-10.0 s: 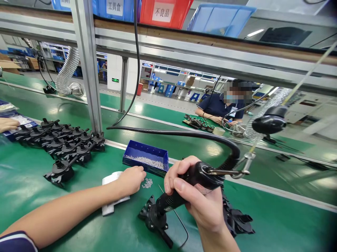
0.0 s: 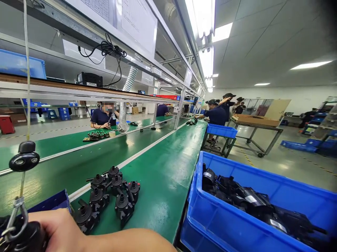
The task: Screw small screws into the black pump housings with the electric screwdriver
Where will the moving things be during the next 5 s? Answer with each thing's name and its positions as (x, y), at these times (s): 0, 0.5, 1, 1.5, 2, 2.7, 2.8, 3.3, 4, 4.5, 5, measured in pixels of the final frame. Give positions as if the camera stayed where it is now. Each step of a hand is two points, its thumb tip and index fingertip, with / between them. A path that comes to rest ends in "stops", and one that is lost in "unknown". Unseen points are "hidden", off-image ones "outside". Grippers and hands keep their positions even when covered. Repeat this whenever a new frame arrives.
black electric screwdriver: hidden hidden (50, 239) outside outside outside outside outside outside outside (49, 244)

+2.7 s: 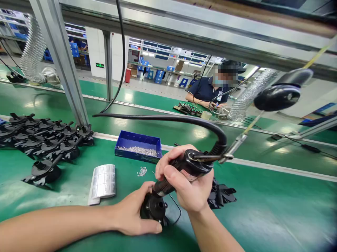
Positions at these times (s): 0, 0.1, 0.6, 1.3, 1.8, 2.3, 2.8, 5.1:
black electric screwdriver: (180, 172) (185, 171) (180, 175) (176, 175) (176, 181) (197, 171) (187, 157) (185, 168)
black pump housing: (155, 209) (155, 207) (155, 198) (156, 200) (154, 200) (148, 186) (149, 182) (148, 185)
left hand: (163, 232)/(160, 192) (164, 232)/(161, 187) (162, 217)/(160, 178) (162, 216)/(166, 189) (163, 216)/(165, 186) (155, 201)/(153, 166) (155, 197)/(153, 165) (155, 188)/(155, 170)
right hand: (164, 164)/(171, 160) (172, 161)/(179, 160) (172, 167)/(178, 163) (156, 169)/(166, 166) (159, 176)/(166, 173) (181, 158)/(190, 158) (168, 148)/(173, 149) (161, 170)/(168, 169)

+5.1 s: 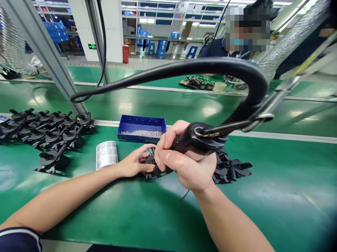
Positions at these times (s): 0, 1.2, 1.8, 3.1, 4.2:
black electric screwdriver: (185, 146) (172, 139) (218, 132) (279, 133) hidden
black pump housing: (152, 165) (157, 176) (157, 174) (151, 168) (180, 143)
left hand: (158, 168)/(158, 151) (165, 188)/(161, 160) (157, 201)/(157, 157) (150, 173)/(151, 161) (200, 165)/(198, 150)
right hand: (158, 151)/(165, 148) (153, 143)/(161, 139) (188, 121)/(199, 121) (242, 109)/(254, 113) unknown

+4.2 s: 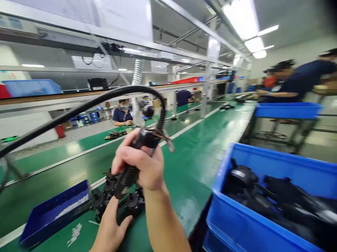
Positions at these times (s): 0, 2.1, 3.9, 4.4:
black electric screwdriver: (137, 157) (85, 196) (48, 223) (32, 233)
left hand: (127, 212)/(123, 197) outside unknown
right hand: (113, 146)/(122, 152) (67, 197)/(82, 186) (36, 223)/(43, 220) (17, 241)/(31, 226)

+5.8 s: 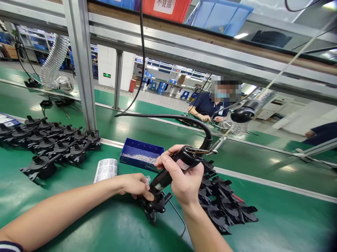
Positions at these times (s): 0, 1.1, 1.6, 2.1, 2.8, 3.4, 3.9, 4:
black electric screwdriver: (175, 167) (170, 168) (189, 168) (189, 175) (182, 174) (179, 174) (175, 171) (176, 171)
left hand: (158, 205)/(147, 196) (137, 180)/(143, 182) (136, 180)/(141, 178) (151, 198)/(147, 197) (159, 212)/(151, 207) (158, 212)/(150, 209) (157, 214)/(157, 199) (157, 215)/(157, 200)
right hand: (164, 154)/(169, 153) (156, 155)/(160, 157) (175, 153)/(180, 155) (176, 159)/(181, 160) (169, 159)/(174, 159) (169, 170)/(174, 167) (164, 167)/(168, 163) (163, 165)/(168, 163)

